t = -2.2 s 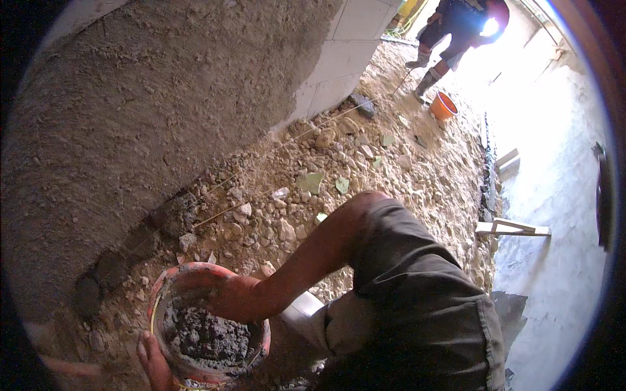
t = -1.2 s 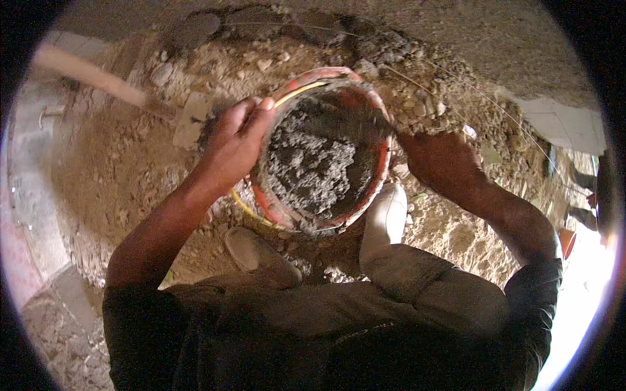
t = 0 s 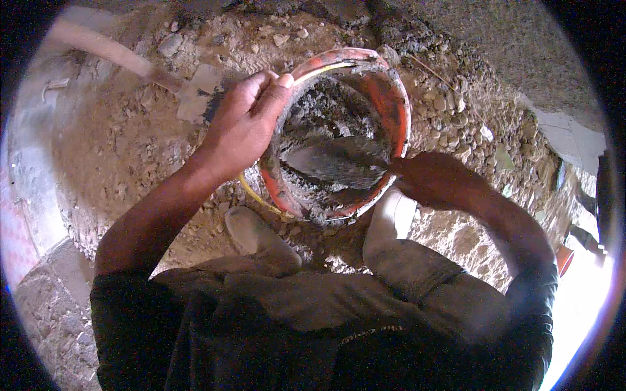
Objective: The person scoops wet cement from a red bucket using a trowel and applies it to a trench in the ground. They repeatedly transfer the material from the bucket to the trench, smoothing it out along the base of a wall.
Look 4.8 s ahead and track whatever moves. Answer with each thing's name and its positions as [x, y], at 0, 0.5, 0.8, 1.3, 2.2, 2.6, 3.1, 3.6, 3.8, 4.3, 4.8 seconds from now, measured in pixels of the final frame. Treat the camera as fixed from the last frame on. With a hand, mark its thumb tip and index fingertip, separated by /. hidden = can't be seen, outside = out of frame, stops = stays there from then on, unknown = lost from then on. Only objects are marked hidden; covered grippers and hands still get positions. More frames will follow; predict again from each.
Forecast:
red cement bucket with yellow handle: [335, 135] [336, 137] [332, 136] [324, 127] [318, 125] [333, 121] [338, 129] [336, 131] [340, 129] [340, 129] [326, 124]
trowel with wooden handle: [364, 162] [373, 168] [357, 186] [406, 157] [466, 72] [490, 98] [364, 103] [403, 91] [378, 142] [348, 179] [386, 150]
left hand: [285, 75]/[283, 98] [291, 81]/[282, 95] [281, 75]/[275, 98] [239, 77]/[242, 83] [234, 73]/[233, 79] [260, 67]/[255, 75] [300, 77]/[287, 73] [293, 68]/[286, 88] [289, 70]/[286, 90] [278, 72]/[278, 97] [242, 69]/[244, 74]
right hand: [407, 174]/[409, 170] [400, 195]/[390, 177] [377, 208]/[373, 188] [442, 188]/[441, 174] [479, 95]/[478, 91] [499, 124]/[496, 118] [401, 132]/[399, 113] [437, 132]/[433, 123] [402, 171]/[397, 157] [368, 206]/[371, 189] [415, 181]/[415, 169]

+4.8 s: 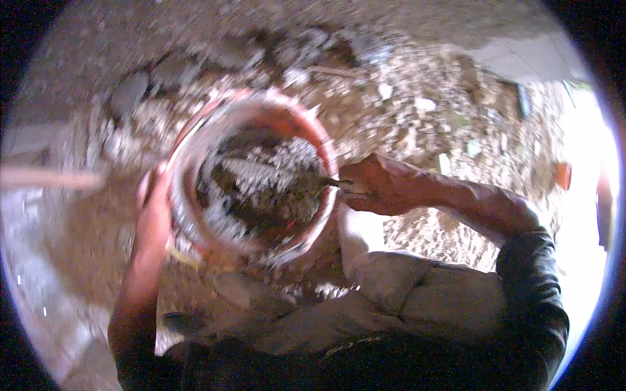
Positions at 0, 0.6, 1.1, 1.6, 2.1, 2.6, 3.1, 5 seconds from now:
red cement bucket with yellow handle: [251, 179] [235, 188] [239, 185] [240, 182] [293, 185] [352, 128] [315, 128] [418, 135]
trowel with wooden handle: [311, 182] [445, 61] [450, 72] [403, 71] [461, 117] [437, 202] [352, 144] hidden
left hand: [159, 167]/[168, 165] [145, 175]/[152, 172] [152, 164]/[156, 164] [157, 162]/[159, 159] [244, 158]/[239, 179] [285, 71]/[290, 88] [225, 113]/[229, 127] unknown
right hand: [350, 200]/[349, 186] [464, 89]/[463, 72] [456, 94]/[456, 89] [411, 92]/[410, 92] [468, 147]/[466, 134] [461, 240]/[463, 213] [337, 195]/[337, 179] [581, 237]/[577, 238]

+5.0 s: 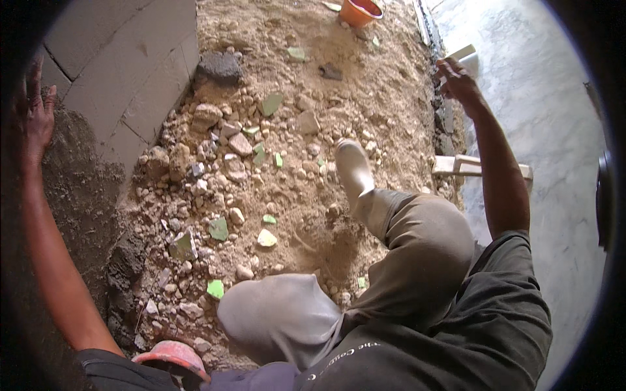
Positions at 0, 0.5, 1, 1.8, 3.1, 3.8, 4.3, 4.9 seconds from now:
red cement bucket with yellow handle: [172, 364] [172, 364] [172, 364] [172, 364] [172, 364] [172, 364] [175, 381] [190, 372]
trowel with wooden handle: hidden hidden hidden outside outside outside outside [189, 376]
small orange bucket: [360, 11] [360, 11] [362, 9] [374, 19] [220, 72] [257, 45] [302, 69] [254, 75]
right hand: [441, 63]/[439, 66] [370, 37]/[370, 46] [358, 18]/[359, 23] [384, 31]/[382, 32] [264, 74]/[260, 66] [308, 62]/[309, 61] [342, 79]/[343, 77] [299, 91]/[300, 86]

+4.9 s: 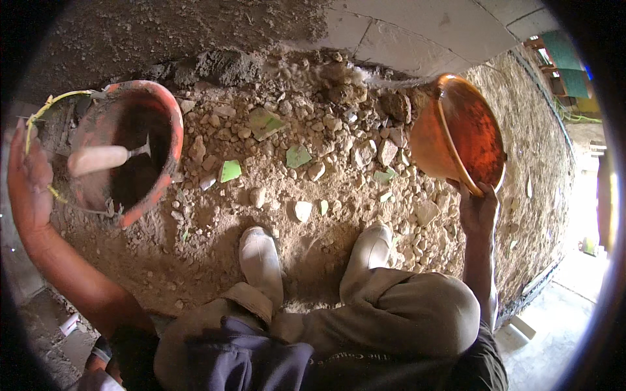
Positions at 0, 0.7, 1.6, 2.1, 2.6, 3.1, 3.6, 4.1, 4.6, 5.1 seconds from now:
red cement bucket with yellow handle: [125, 152] [286, 157] [302, 170] [283, 173] [266, 177] [258, 181] [270, 178] [273, 180] [276, 187] [220, 190]
trowel with wooden handle: [119, 156] [290, 181] [328, 191] [377, 100] [339, 212] [313, 177] [312, 197] [323, 185] [305, 226] [313, 195]
small orange bucket: [458, 135] [492, 227] [412, 246] stops
left hand: [29, 155]/[33, 131] [157, 77]/[151, 94] [194, 128]/[214, 144] [177, 130]/[211, 146] [158, 136]/[168, 139] [152, 146]/[172, 158] [163, 140]/[183, 155] [163, 137]/[186, 148] [170, 148]/[201, 164] [115, 193]/[141, 188]
right hand: [463, 185]/[467, 184] [482, 228]/[491, 234] [321, 243]/[320, 205] [382, 119]/[370, 107] [342, 226]/[328, 211] [263, 179]/[255, 204] [325, 206]/[303, 192] [334, 204]/[318, 192] [319, 248]/[301, 227] [355, 213]/[333, 188]

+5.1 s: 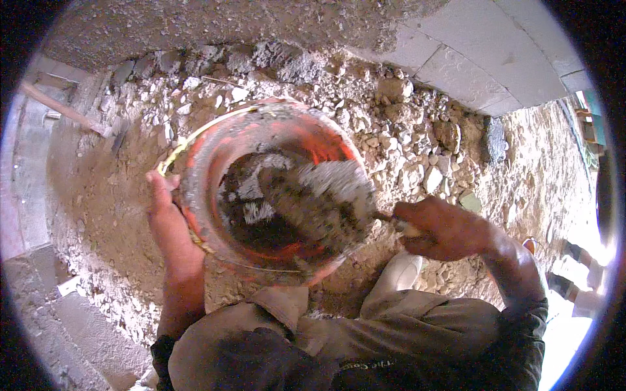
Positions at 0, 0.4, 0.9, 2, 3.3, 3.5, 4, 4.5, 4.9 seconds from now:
red cement bucket with yellow handle: [271, 191] [278, 187] [283, 187] [314, 205] [290, 190] [289, 190] [295, 194] [308, 207] [318, 210]
trowel with wooden handle: [357, 210] [398, 85] [397, 72] [356, 167] [410, 166] [440, 105] [406, 126] [307, 213] [357, 150]
left hand: [153, 174]/[183, 173] [158, 161]/[184, 166] [166, 149]/[193, 157] [254, 141]/[270, 163] [176, 145]/[195, 156] [174, 145]/[194, 157] [195, 138]/[222, 140] [243, 142]/[263, 144] [272, 140]/[298, 152]
right hand: [408, 244]/[392, 215] [426, 111]/[418, 92] [418, 102]/[420, 87] [396, 189]/[383, 174] [444, 199]/[438, 178] [461, 140]/[459, 121] [448, 161]/[441, 131] [336, 238]/[334, 223] [380, 181]/[367, 154]

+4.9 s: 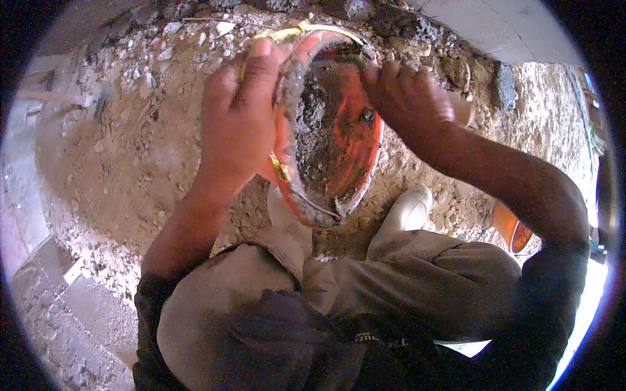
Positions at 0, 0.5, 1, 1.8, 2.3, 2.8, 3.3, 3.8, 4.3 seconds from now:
red cement bucket with yellow handle: [326, 127] [290, 130] [286, 134] [293, 138] [298, 139] [311, 140] [308, 138] [306, 134] [302, 136]
trowel with wooden handle: [364, 68] [343, 187] [334, 188] [299, 125] [308, 102] [341, 157] [333, 141] [344, 142] [319, 185]
left hand: [264, 42]/[296, 61] [209, 68]/[252, 72] [181, 77]/[216, 81] [212, 54]/[238, 62] [209, 35]/[236, 45] [226, 49]/[256, 57] [229, 51]/[257, 65] [221, 56]/[252, 66] [196, 68]/[229, 72]
right hand: [392, 104]/[375, 73] [362, 201]/[351, 186] [335, 173]/[336, 198] [344, 180]/[337, 158] [351, 132]/[343, 110] [366, 180]/[355, 160] [385, 171]/[364, 148] [372, 167]/[365, 155] [330, 199]/[322, 190]

